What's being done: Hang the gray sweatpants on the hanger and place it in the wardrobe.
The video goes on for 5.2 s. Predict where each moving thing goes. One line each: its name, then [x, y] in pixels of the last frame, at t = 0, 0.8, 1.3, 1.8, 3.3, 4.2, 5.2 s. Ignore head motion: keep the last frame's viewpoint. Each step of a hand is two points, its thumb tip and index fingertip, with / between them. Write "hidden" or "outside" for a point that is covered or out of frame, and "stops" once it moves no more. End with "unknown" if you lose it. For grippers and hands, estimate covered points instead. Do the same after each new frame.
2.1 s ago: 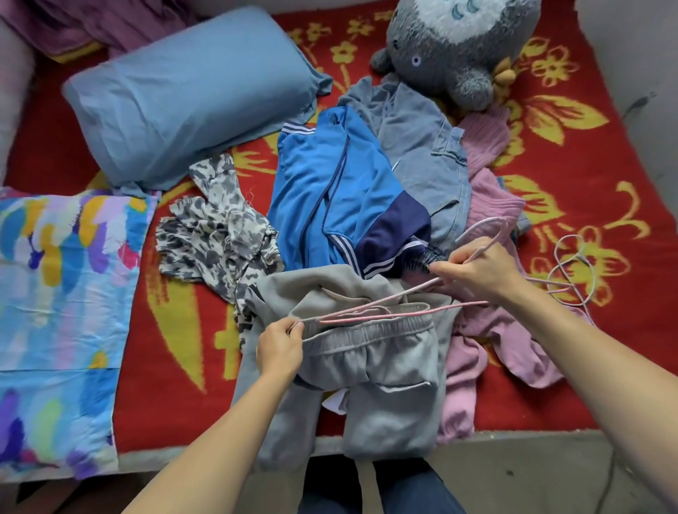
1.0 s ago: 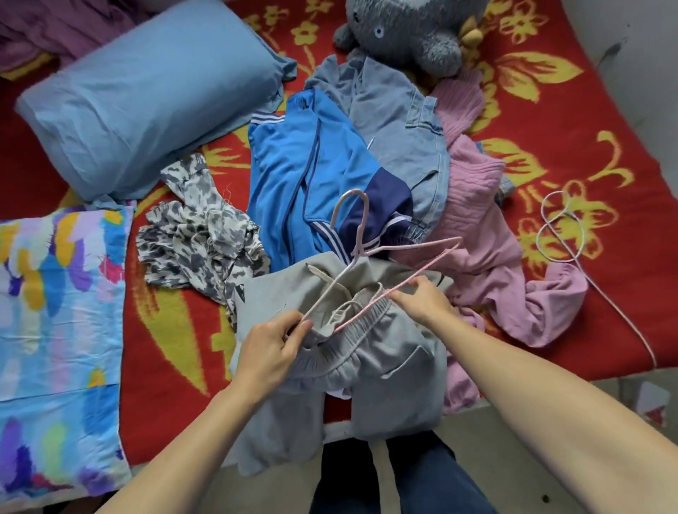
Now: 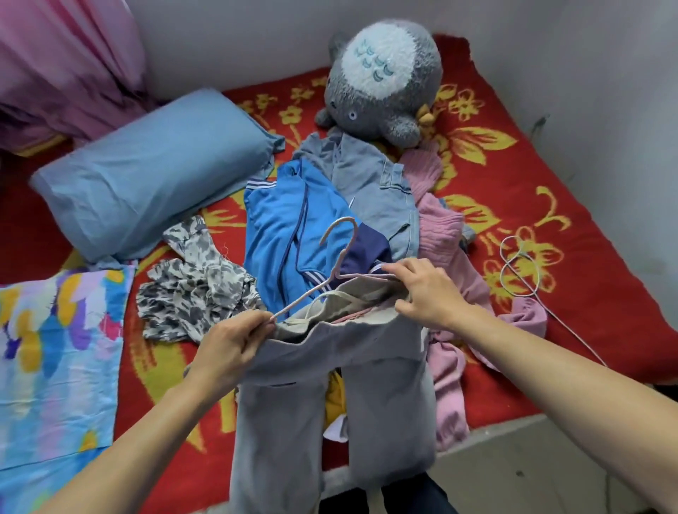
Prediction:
gray sweatpants: [334, 371] [269, 377] outside hidden hidden hidden hidden
pink hanger: [339, 286] [215, 168] hidden hidden hidden hidden hidden
left hand: [274, 324]/[273, 330] [79, 217]/[82, 249] outside unknown
right hand: [395, 304]/[383, 271] [315, 187]/[341, 193] unknown

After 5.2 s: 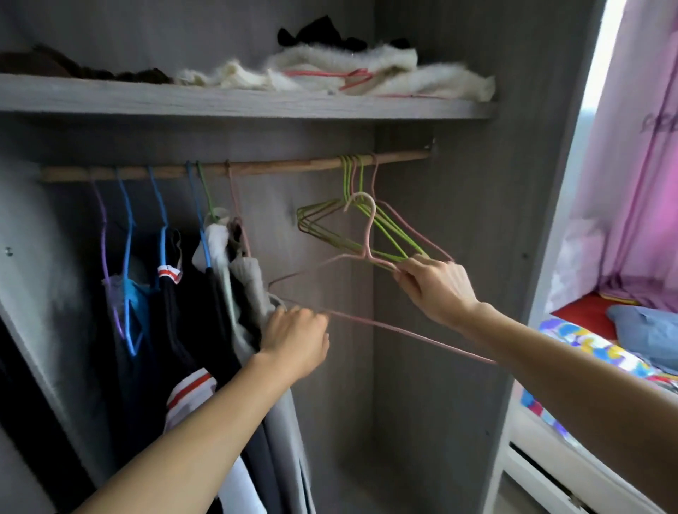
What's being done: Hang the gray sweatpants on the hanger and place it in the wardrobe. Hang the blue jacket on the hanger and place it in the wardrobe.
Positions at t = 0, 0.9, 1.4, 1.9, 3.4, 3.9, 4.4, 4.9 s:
pink hanger: [369, 286] outside outside outside outside stops
left hand: [328, 327]/[318, 324] outside outside outside outside outside outside outside
right hand: [398, 274]/[398, 271] outside outside outside outside outside outside outside

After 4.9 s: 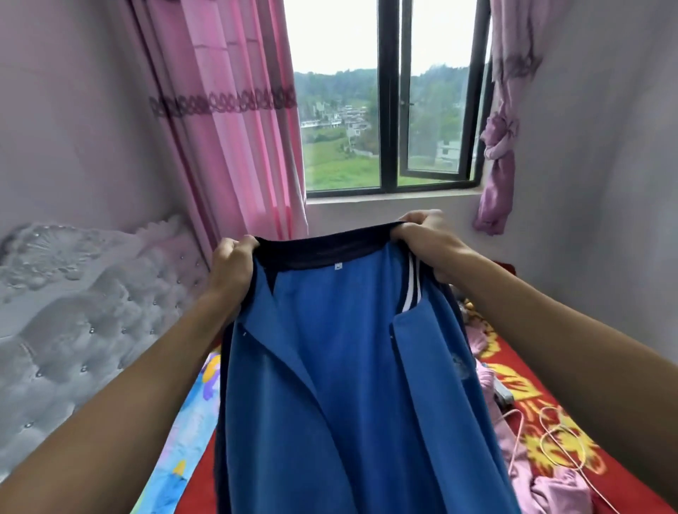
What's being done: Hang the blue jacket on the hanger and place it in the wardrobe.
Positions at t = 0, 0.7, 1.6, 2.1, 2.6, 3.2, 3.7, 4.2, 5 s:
pink hanger: [516, 435] [516, 435] [500, 415] [492, 354] [390, 379] [392, 364] [392, 368] [386, 374] [370, 335]
blue jacket: [355, 382] [361, 412] [404, 445] [409, 447] [394, 448] [382, 428] [381, 421] [382, 416] [369, 420]
left hand: [254, 236]/[254, 250] [333, 347]/[324, 358] [373, 402]/[364, 403] [354, 391]/[348, 389] [330, 390]/[329, 392] [336, 373]/[335, 378] [344, 376]/[341, 387] [344, 365]/[344, 371] [339, 362]/[338, 370]
right hand: [390, 234]/[387, 237] [409, 381]/[401, 371] [477, 416]/[479, 438] [489, 342]/[485, 348] [388, 386]/[382, 387] [388, 368]/[382, 372] [388, 372]/[383, 375] [385, 379]/[378, 382] [375, 414]/[383, 415]

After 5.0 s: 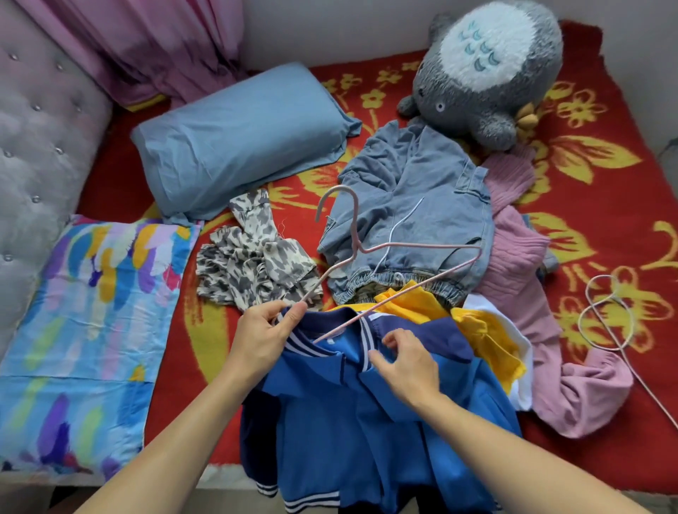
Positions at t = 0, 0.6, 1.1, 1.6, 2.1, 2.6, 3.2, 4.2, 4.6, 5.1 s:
pink hanger: [366, 270] [380, 331] [376, 282] [324, 280] [261, 236] hidden hidden hidden hidden hidden
blue jacket: [366, 413] [373, 405] [362, 388] [350, 410] [319, 431] hidden hidden hidden hidden hidden
left hand: [305, 303]/[303, 330] [302, 323]/[266, 346] [292, 287]/[253, 310] [257, 272]/[258, 293] [154, 203]/[175, 231] unknown
right hand: [373, 348]/[384, 345] [513, 305]/[496, 295] [435, 296]/[445, 292] [354, 249]/[365, 259] [447, 254]/[443, 259] unknown

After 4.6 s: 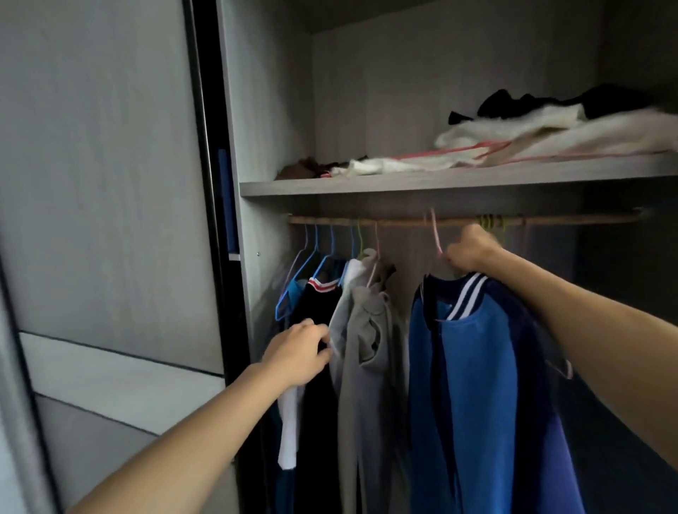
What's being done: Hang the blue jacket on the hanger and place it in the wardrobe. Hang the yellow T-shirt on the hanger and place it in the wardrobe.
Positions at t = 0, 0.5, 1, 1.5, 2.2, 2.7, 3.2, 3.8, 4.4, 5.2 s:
pink hanger: [440, 254] [397, 253] [388, 261] [388, 261] [388, 261] [388, 261] [388, 261] [388, 261] hidden hidden
blue jacket: [482, 397] [408, 365] [362, 351] [359, 352] [358, 392] [364, 388] [353, 359] [363, 371] hidden hidden
green hanger: [495, 272] [495, 272] [495, 272] [496, 265] [527, 305] [478, 299] [443, 297] outside hidden hidden
left hand: [333, 345]/[329, 337] [333, 302]/[332, 298] [401, 294]/[405, 290] [392, 306]/[396, 302] [420, 360]/[419, 358] [376, 336]/[376, 331] [359, 318]/[360, 323] [450, 434]/[444, 435] unknown
right hand: [442, 253]/[456, 257] [396, 264]/[400, 272] [473, 277]/[484, 260] [476, 251]/[487, 256] [541, 315]/[551, 316] [484, 311]/[482, 319] [441, 305]/[442, 318] outside unknown

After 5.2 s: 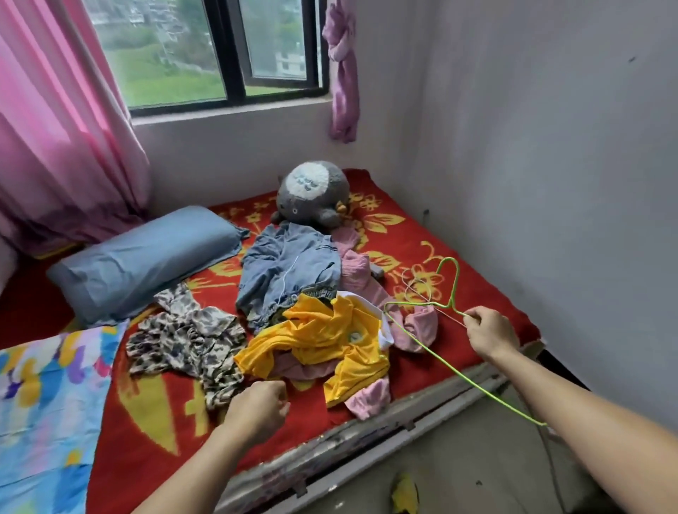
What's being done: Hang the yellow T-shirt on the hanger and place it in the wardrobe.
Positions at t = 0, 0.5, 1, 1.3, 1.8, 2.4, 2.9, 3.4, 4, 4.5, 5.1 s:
yellow T-shirt: [323, 344] [323, 344] [335, 364] [327, 361] [321, 320] [323, 278] [344, 323] [351, 352] [348, 354] [351, 344] [339, 342]
green hanger: [450, 329] [425, 313] [426, 334] [426, 334] [426, 334] [426, 334] [426, 334] [423, 333] [410, 298] [376, 286] [323, 295]
left hand: [292, 398]/[285, 402] [339, 305]/[336, 306] [356, 305]/[359, 302] [347, 314]/[339, 313] [296, 291]/[292, 289] [283, 223]/[279, 224] [292, 258]/[289, 265] [315, 282]/[315, 283] [310, 279]/[315, 283] [311, 267]/[314, 274] [314, 264]/[315, 277]
right hand: [466, 317]/[463, 318] [434, 282]/[432, 285] [389, 314]/[387, 312] [378, 328]/[381, 329] [335, 271]/[340, 278] [340, 187]/[331, 180] [388, 255]/[381, 253] [419, 305]/[423, 311] [405, 263]/[410, 271] [364, 247]/[369, 254] [349, 269]/[352, 264]

